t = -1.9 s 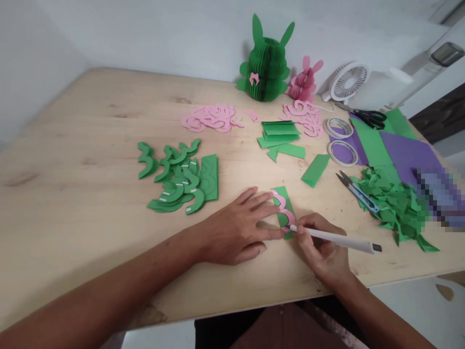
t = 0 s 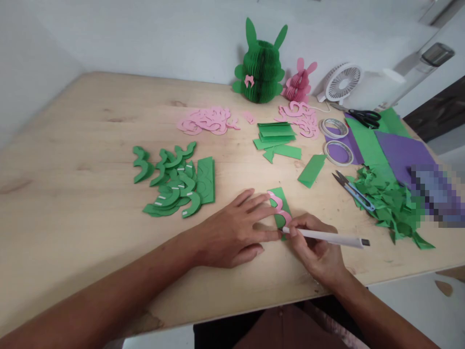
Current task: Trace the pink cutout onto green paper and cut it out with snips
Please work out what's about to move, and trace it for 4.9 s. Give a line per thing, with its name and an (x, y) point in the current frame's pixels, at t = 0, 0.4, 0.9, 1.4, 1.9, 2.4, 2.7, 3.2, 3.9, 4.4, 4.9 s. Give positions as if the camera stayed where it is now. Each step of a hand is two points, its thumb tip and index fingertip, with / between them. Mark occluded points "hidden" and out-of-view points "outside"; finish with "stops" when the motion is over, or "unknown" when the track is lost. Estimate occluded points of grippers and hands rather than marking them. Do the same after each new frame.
right hand: (290, 229)/(288, 234) (292, 229)/(291, 234) (294, 228)/(292, 234) (296, 226)/(294, 233) (297, 226)/(296, 233) (298, 225)/(297, 231) (298, 224)/(297, 230) (299, 223)/(297, 229) (299, 223)/(297, 230) (299, 223)/(296, 230) (296, 222)/(293, 226)

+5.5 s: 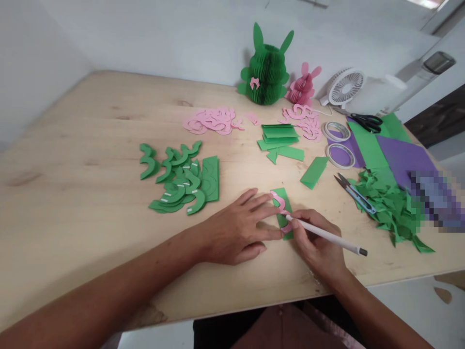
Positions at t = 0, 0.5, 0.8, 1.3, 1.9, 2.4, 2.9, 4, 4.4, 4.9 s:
white pen: (326, 235) (320, 239) (330, 237) (321, 241) (324, 233) (342, 222) (324, 229) (316, 244) stops
pink 3-shaped paper cutout: (283, 211) (282, 211) (283, 211) (284, 213) (290, 219) (303, 228) (300, 225) (290, 216) stops
green paper rectangle with traced outline: (284, 213) (284, 213) (285, 214) (285, 215) (291, 220) (304, 230) (302, 226) (292, 218) stops
left hand: (264, 247)/(287, 236) (264, 248)/(286, 237) (264, 248)/(287, 236) (265, 248)/(286, 240) (269, 256)/(291, 245) (281, 250)/(294, 242) (288, 237)/(297, 226) (267, 225)/(284, 220) stops
right hand: (294, 223)/(290, 220) (291, 224)/(284, 220) (295, 223)/(290, 222) (298, 219)/(291, 210) (306, 219)/(296, 210) (329, 214)/(317, 200) (317, 219)/(306, 207) (300, 226)/(287, 216) stops

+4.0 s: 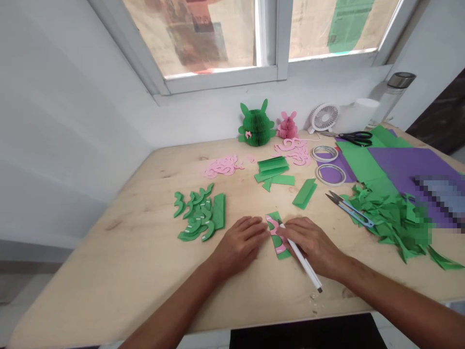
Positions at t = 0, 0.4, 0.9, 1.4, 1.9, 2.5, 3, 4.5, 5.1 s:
left hand: (259, 244)/(274, 238) (259, 244)/(273, 238) (259, 243)/(272, 237) (259, 243)/(273, 236) (259, 242)/(273, 236) (260, 242)/(273, 236) (262, 253)/(278, 246) (260, 257)/(283, 251) (257, 255)/(281, 250)

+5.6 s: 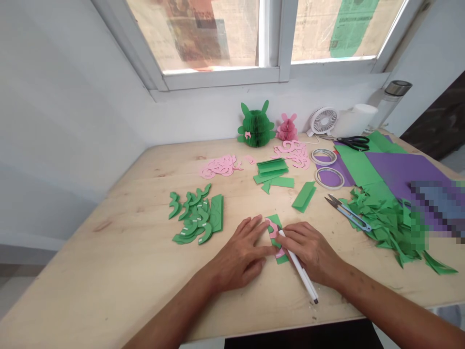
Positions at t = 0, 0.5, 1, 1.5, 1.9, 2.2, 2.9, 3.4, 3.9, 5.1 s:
white pen: (299, 267) (299, 267) (298, 266) (298, 265) (298, 267) (297, 266) (297, 266) (299, 267) (309, 257) (321, 260)
pink 3-shaped paper cutout: (275, 237) (275, 236) (275, 237) (275, 237) (275, 237) (275, 237) (275, 237) (277, 237) (279, 239) (282, 243)
left hand: (256, 259)/(281, 254) (256, 260)/(282, 252) (256, 256)/(273, 242) (257, 252)/(269, 244) (261, 251)/(272, 241) (262, 252)/(271, 241) (262, 252)/(272, 240) (268, 259)/(280, 237) (269, 261)/(279, 246) (277, 262)/(283, 247)
right hand: (285, 250)/(271, 241) (285, 249)/(271, 240) (287, 248)/(272, 239) (285, 248)/(271, 238) (287, 248)/(271, 238) (286, 248)/(269, 238) (286, 248)/(270, 239) (286, 251)/(271, 242) (292, 241)/(284, 234) (314, 245)/(303, 240)

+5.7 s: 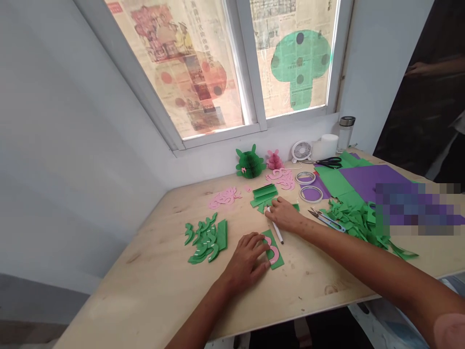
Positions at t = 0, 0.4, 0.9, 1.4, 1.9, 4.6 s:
right hand: (271, 216)/(270, 217) (275, 218)/(270, 215) (262, 229)/(261, 222) (264, 232)/(264, 226) (266, 239)/(267, 235) (258, 232)/(259, 225)

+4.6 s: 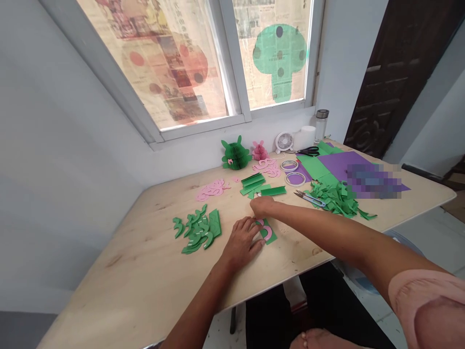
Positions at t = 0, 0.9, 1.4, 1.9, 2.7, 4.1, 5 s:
pink 3-shaped paper cutout: (265, 229) (265, 228) (265, 228) (269, 227) (280, 233) stops
green paper rectangle with traced outline: (267, 230) (267, 229) (266, 229) (272, 227) (283, 233) stops
left hand: (262, 242)/(266, 231) (262, 242)/(266, 231) (261, 241)/(266, 231) (256, 220)/(257, 217) (271, 218)/(274, 222) (275, 220)/(278, 220) (274, 220)/(277, 221)
right hand: (250, 216)/(250, 210) (260, 217)/(261, 211) (259, 216)/(261, 211) (269, 217)/(264, 207) (280, 223)/(275, 211) stops

